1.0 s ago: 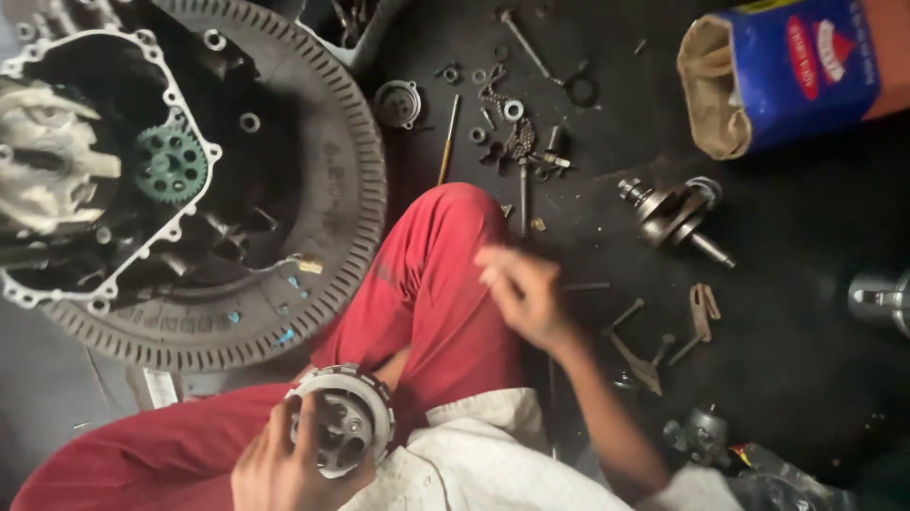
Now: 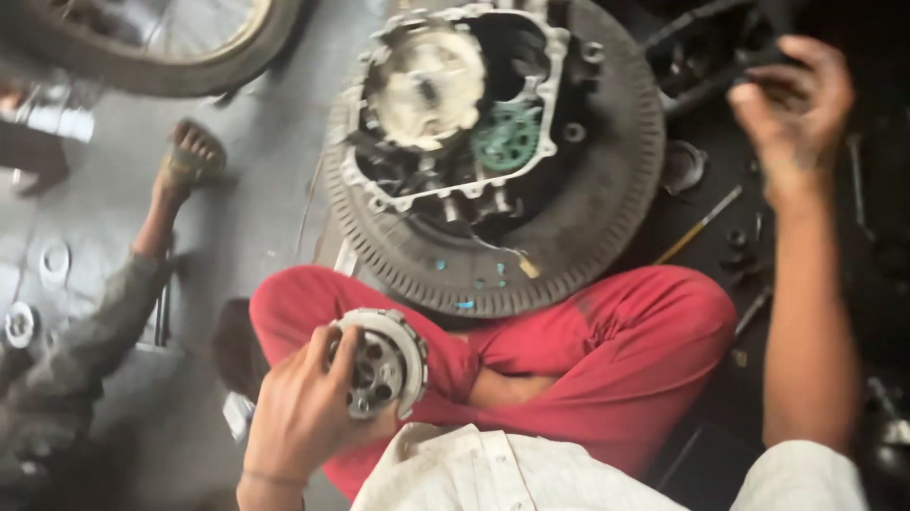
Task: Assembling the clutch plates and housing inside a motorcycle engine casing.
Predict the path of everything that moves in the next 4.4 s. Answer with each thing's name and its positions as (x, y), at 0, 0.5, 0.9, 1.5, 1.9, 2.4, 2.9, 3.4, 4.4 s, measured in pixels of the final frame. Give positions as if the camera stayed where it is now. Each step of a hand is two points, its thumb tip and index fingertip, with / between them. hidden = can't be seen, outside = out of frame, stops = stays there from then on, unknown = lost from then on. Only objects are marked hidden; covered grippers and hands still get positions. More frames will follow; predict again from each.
round metal clutch hub and plate assembly: (375, 366) (356, 417) (355, 412) (352, 426) (369, 436) (378, 446) (357, 393) (408, 78) (417, 83)
small metal washer: hidden hidden (415, 59) (419, 81) (431, 84) (429, 96) (411, 108) hidden hidden
left hand: (390, 407)/(354, 333) (382, 445)/(334, 379) (377, 442)/(332, 385) (375, 454)/(332, 396) (386, 467)/(346, 405) (392, 483)/(358, 414) (353, 436)/(327, 357) (413, 125)/(398, 37) (397, 128)/(418, 37)
right hand: (738, 109)/(783, 62) (402, 92)/(373, 35) (412, 77)/(401, 44) (434, 96)/(415, 66) (434, 91)/(409, 54) (451, 99)/(406, 66) (525, 89)/(529, 41) (674, 183)/(680, 166) (656, 196)/(659, 181)

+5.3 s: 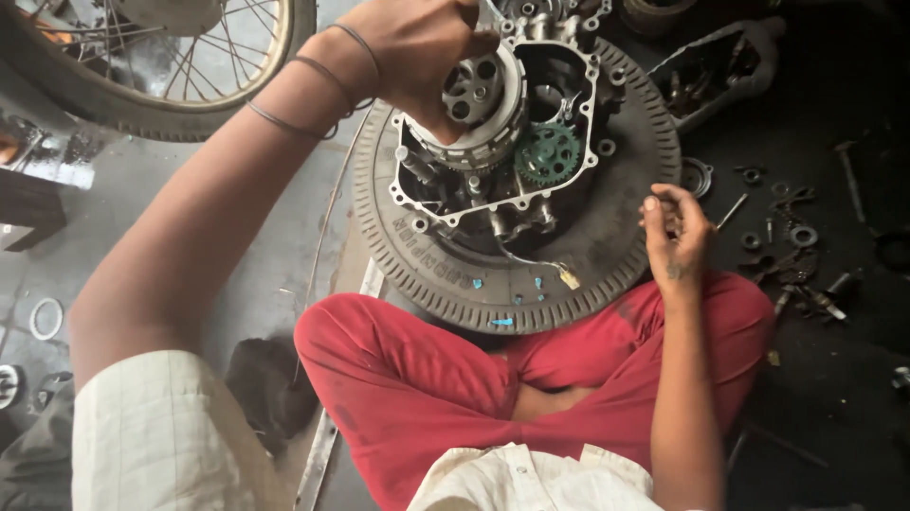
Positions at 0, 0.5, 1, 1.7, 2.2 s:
left hand: (446, 132)/(478, 49) (441, 132)/(486, 54) (444, 138)/(494, 62) (449, 138)/(493, 60) (462, 145)/(485, 58)

